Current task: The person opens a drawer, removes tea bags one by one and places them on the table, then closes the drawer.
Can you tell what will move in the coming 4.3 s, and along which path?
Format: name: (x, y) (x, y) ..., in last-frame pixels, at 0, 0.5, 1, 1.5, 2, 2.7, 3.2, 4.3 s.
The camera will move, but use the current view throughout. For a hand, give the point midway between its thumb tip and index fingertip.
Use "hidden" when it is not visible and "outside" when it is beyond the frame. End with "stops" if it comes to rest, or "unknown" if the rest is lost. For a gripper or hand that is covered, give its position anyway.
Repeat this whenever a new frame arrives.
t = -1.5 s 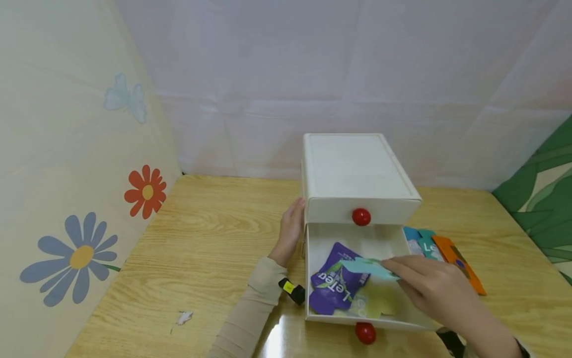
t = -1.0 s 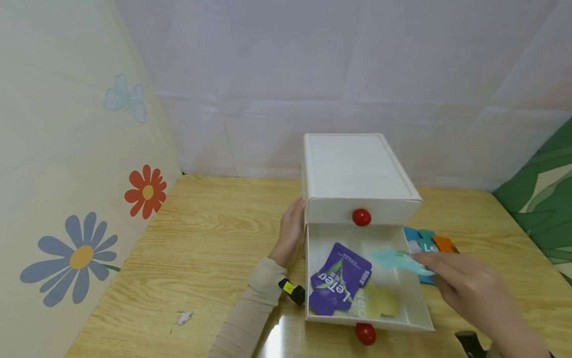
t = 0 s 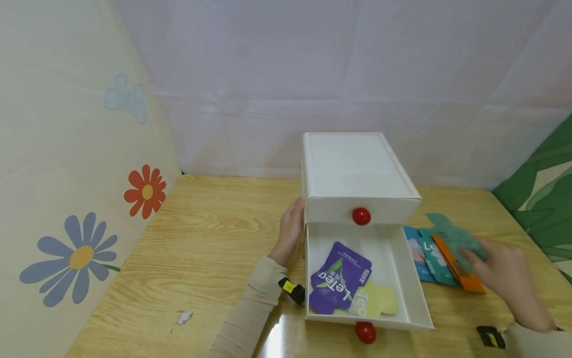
light turquoise tea packet: (457, 240) (477, 250) (479, 254) (479, 260) (474, 261) (471, 256) (476, 259) (476, 259)
right hand: (478, 251) (492, 250) (493, 249) (497, 249) (494, 252) (478, 241) (455, 235) (371, 269)

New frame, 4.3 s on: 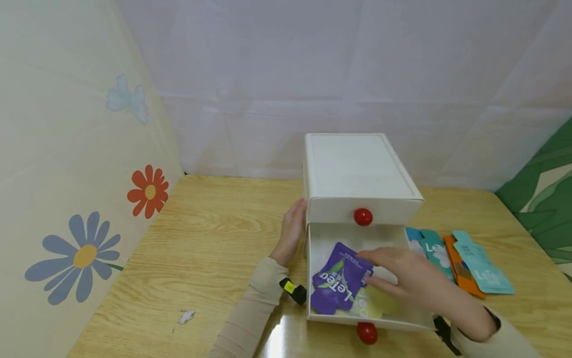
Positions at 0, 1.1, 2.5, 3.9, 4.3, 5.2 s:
purple tea packet: (341, 278) (344, 281) (350, 283) (428, 273) (451, 265) (439, 282)
right hand: (373, 270) (362, 286) (373, 277) (454, 280) (465, 276) (447, 277)

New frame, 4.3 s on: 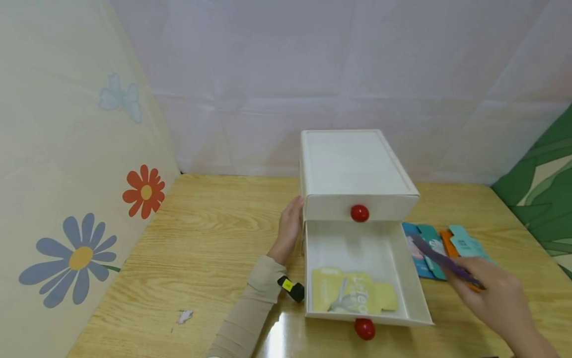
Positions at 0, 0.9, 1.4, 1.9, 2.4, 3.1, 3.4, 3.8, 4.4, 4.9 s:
purple tea packet: hidden (435, 278) (431, 286) (431, 288) (426, 297) stops
right hand: (462, 271) (444, 273) (441, 277) (447, 277) (453, 267) (426, 254) (411, 252) (387, 257) (356, 288) (357, 288)

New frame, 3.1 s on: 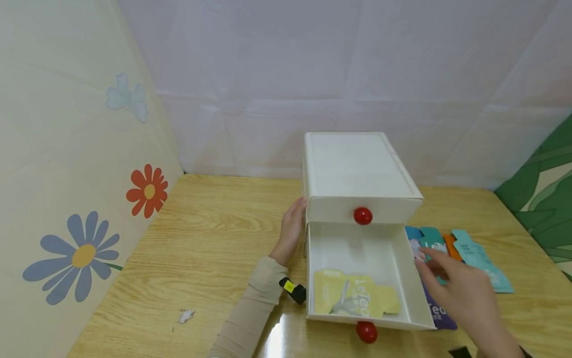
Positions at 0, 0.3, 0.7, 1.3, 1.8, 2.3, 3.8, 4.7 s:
pale yellow tea packet: (356, 294) (356, 294) (356, 294) (356, 294) (349, 293) (350, 285) (381, 247) (437, 243)
right hand: (429, 258) (414, 255) (389, 260) (358, 291) (359, 291) (363, 285) (407, 255) (459, 255)

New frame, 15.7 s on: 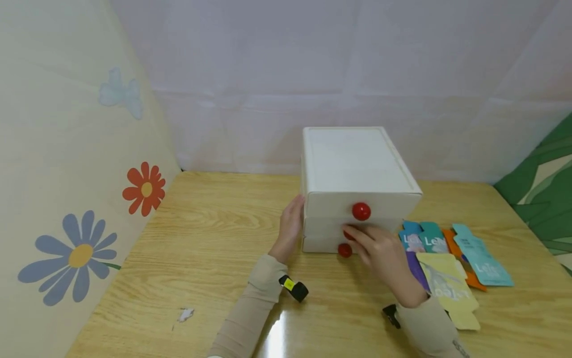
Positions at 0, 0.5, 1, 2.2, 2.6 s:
white drawer with red knob: (353, 228) (351, 223) (350, 218) stops
small white drawer cabinet: (357, 187) (354, 183) (353, 179) stops

